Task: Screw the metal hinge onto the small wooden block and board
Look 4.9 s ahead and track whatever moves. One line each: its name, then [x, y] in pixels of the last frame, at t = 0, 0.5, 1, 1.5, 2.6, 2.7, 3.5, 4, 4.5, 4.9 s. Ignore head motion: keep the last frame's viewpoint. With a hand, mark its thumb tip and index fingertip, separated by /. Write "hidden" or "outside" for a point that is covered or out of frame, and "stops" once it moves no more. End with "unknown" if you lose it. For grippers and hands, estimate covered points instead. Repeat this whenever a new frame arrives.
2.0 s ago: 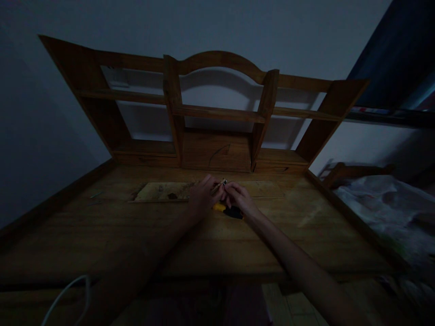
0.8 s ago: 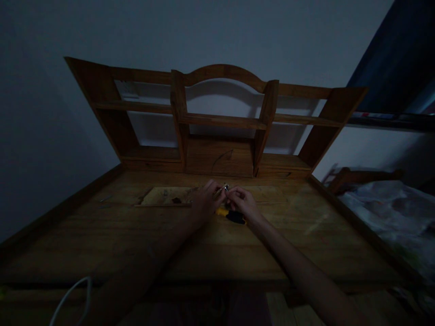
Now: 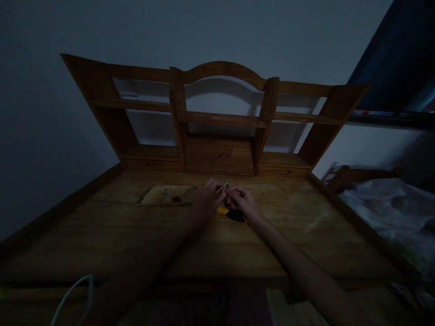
small metal screw: hidden hidden hidden hidden [231, 189] [231, 188] [237, 181] hidden hidden hidden
left hand: [224, 189]/[222, 189] [223, 189]/[222, 189] [224, 189]/[222, 189] [224, 190]/[223, 188] [222, 188]/[222, 186] [221, 186]/[220, 183] [217, 182]/[216, 183] [221, 182]/[221, 185] stops
right hand: [227, 190]/[227, 195] [226, 191]/[229, 195] [228, 189]/[227, 196] [227, 190]/[227, 196] [231, 190]/[230, 193] [231, 188]/[230, 192] [237, 182]/[233, 187] [239, 183]/[238, 186] unknown

